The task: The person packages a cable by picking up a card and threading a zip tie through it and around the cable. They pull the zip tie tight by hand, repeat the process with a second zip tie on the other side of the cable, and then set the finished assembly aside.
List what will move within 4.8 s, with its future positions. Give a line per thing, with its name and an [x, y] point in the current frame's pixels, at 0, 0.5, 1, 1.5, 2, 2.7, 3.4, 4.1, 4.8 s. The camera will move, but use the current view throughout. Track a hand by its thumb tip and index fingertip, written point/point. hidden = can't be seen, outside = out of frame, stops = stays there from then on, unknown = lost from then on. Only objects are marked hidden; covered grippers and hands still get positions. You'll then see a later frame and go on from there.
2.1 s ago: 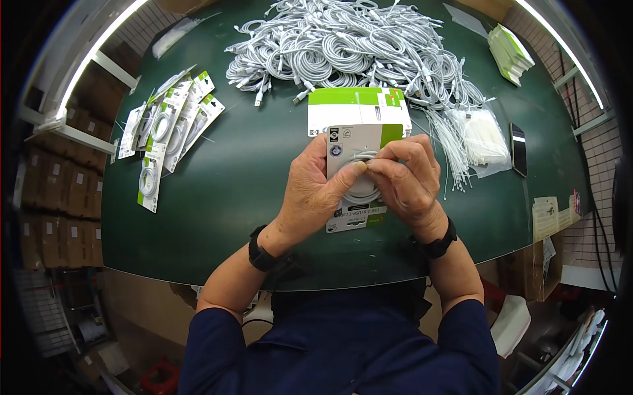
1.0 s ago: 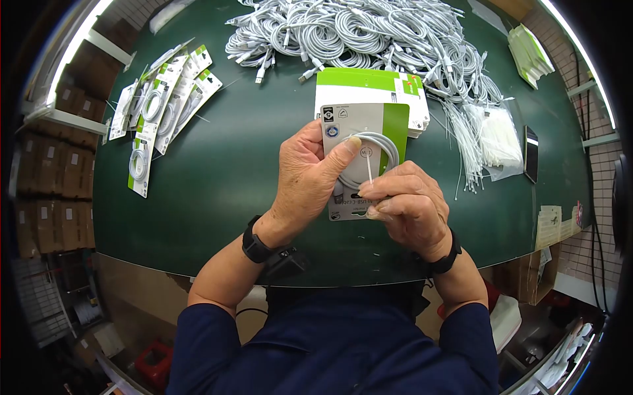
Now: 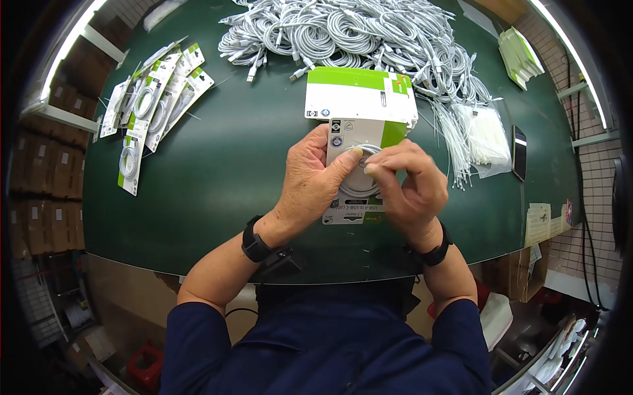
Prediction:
green and white packaging card: [362, 173] [361, 172] [360, 172] [359, 170] [361, 172] [360, 176] [377, 185] [388, 190] [379, 199]
coiled white cable: [362, 171] [361, 171] [360, 172] [359, 170] [359, 172] [358, 175] [379, 188] [396, 192] [384, 200]
white zip tie: [365, 164] [384, 148] [372, 162] [372, 166] [371, 168] [372, 167] [380, 184] [380, 186] [381, 153]
right hand: [367, 167]/[385, 159] [382, 147]/[390, 140] [379, 167]/[376, 157] [377, 165]/[377, 157] [374, 161]/[375, 154] [377, 162]/[376, 153] [388, 148]/[377, 154] [384, 152]/[378, 154] [384, 137]/[384, 141]

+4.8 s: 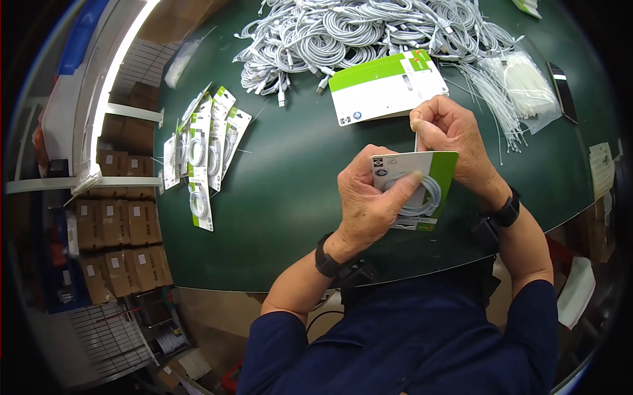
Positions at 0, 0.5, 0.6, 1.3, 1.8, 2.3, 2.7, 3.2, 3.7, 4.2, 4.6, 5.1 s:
green and white packaging card: [414, 194] [388, 165] [388, 163] [391, 157] [394, 149] [180, 124] [183, 118] stops
coiled white cable: [414, 196] [388, 162] [389, 161] [391, 157] [390, 145] [178, 128] [179, 123] stops
coiled white cable: hidden hidden hidden hidden hidden hidden hidden [365, 5] outside [289, 20] [267, 3] [382, 107]
left hand: [417, 176]/[403, 163] [374, 136]/[365, 128] [379, 139]/[368, 129] [389, 143]/[369, 128] [374, 163]/[370, 145] [178, 139]/[181, 138] [287, 75]/[286, 68] [365, 25]/[373, 8] [354, 1]/outside [307, 11]/[304, 6] outside [369, 99]/[368, 83]
right hand: [413, 124]/[415, 128] [389, 161]/[392, 115] [391, 157]/[400, 108] [405, 142]/[403, 124] [415, 133]/[419, 104] [400, 147]/[398, 138] [398, 155]/[398, 147] [401, 156]/[401, 149] [402, 160]/[402, 155] [403, 158]/[403, 152] [404, 153]/[403, 147] [386, 185]/[377, 182]

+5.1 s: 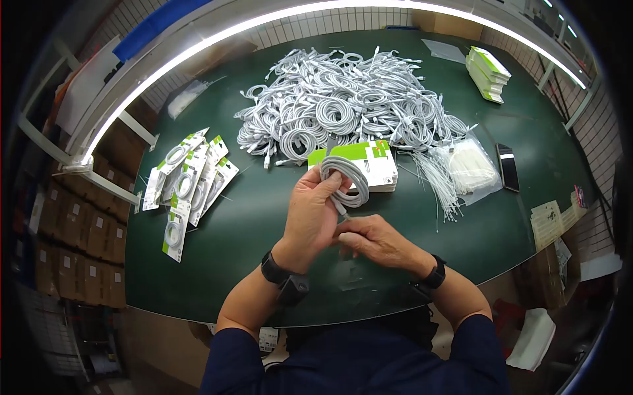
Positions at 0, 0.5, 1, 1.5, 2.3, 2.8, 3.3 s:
coiled white cable: [344, 182] [349, 183] [348, 200] [329, 218] [328, 218] [326, 225] [339, 236]
left hand: [336, 175]/[338, 164] [334, 181]/[349, 181] [317, 191]/[344, 189] [304, 190]/[324, 190] [304, 193]/[326, 194] [327, 219]/[327, 202] [334, 232]/[338, 222]
right hand: [339, 238]/[332, 237] [364, 195]/[341, 195] [370, 191]/[354, 195] [348, 212]/[338, 218] [345, 209]/[333, 219] [345, 215]/[343, 231] [345, 239]/[352, 247]

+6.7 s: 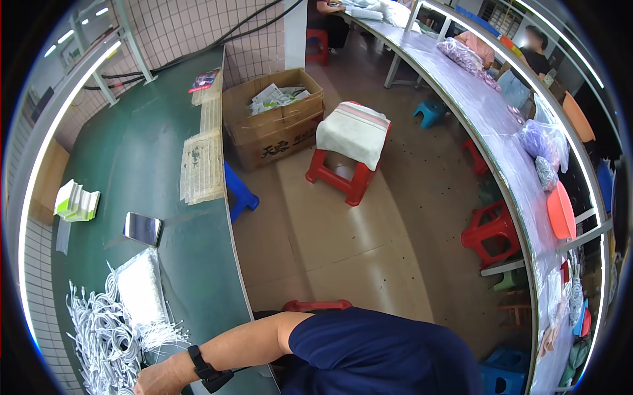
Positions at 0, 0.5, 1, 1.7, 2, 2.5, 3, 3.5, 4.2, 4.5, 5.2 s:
coiled white cable: hidden hidden outside outside [136, 393] [127, 385] outside outside outside outside outside
green and white packaging card: [168, 393] [168, 393] [168, 393] [168, 393] [169, 393] outside outside outside outside outside outside

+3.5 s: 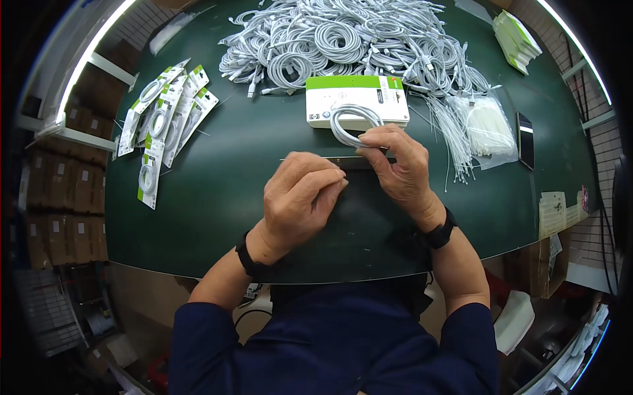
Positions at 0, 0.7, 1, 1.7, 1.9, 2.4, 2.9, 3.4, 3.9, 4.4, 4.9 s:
coiled white cable: [357, 125] [334, 155] [339, 149] [330, 162] [330, 161] [328, 164] [330, 166] stops
green and white packaging card: [338, 161] [327, 174] [337, 158] [331, 170] [331, 171] [331, 176] [332, 176] [334, 178] [333, 178] [334, 175] [336, 173]
left hand: [344, 179]/[342, 171] [320, 187]/[333, 178] [334, 176]/[346, 169] [327, 164]/[332, 164] stops
right hand: [363, 149]/[364, 140] [350, 182]/[345, 176] [353, 175]/[347, 170] [341, 191]/[335, 179] [340, 193]/[334, 179] [336, 195]/[331, 179] [336, 197]/[333, 182] [339, 199]/[342, 186] [340, 200]/[343, 187] [341, 202]/[336, 187] [343, 199]/[342, 184]

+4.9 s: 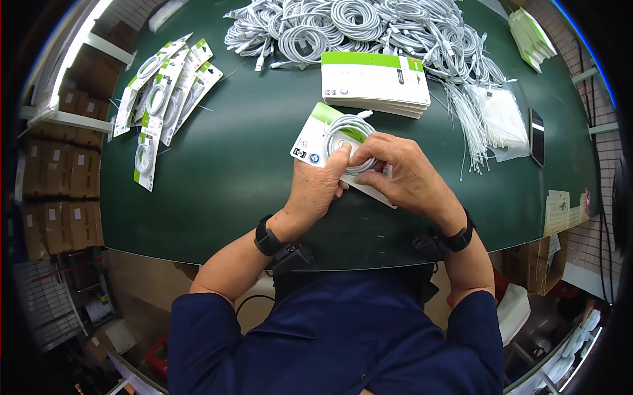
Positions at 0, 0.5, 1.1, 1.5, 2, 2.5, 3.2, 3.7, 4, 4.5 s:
coiled white cable: [351, 144] [348, 142] [322, 137] [308, 104] [324, 121] [327, 127] [338, 146] [407, 229] [421, 241] [437, 259]
green and white packaging card: [353, 153] [346, 147] [321, 145] [318, 111] [331, 125] [334, 129] [338, 139] [377, 213] [379, 223] [385, 250]
white zip tie: hidden hidden hidden hidden hidden hidden [463, 90] [427, 114] [394, 132] [442, 168]
left hand: [346, 146]/[347, 139] [341, 146]/[342, 140] [318, 141]/[313, 130] [305, 108]/[295, 95] [320, 125]/[306, 109] [323, 129]/[309, 113] [332, 150]/[325, 134] [361, 215]/[377, 194] [362, 221]/[378, 204] [363, 245]/[384, 229]
right hand: [360, 181]/[361, 166] [360, 173]/[354, 165] [360, 168]/[357, 154] [461, 96]/[464, 88] [449, 113]/[453, 113] [456, 109]/[459, 109] [464, 95]/[468, 94] [422, 125]/[426, 126] [406, 135]/[405, 133] [404, 180]/[410, 169]

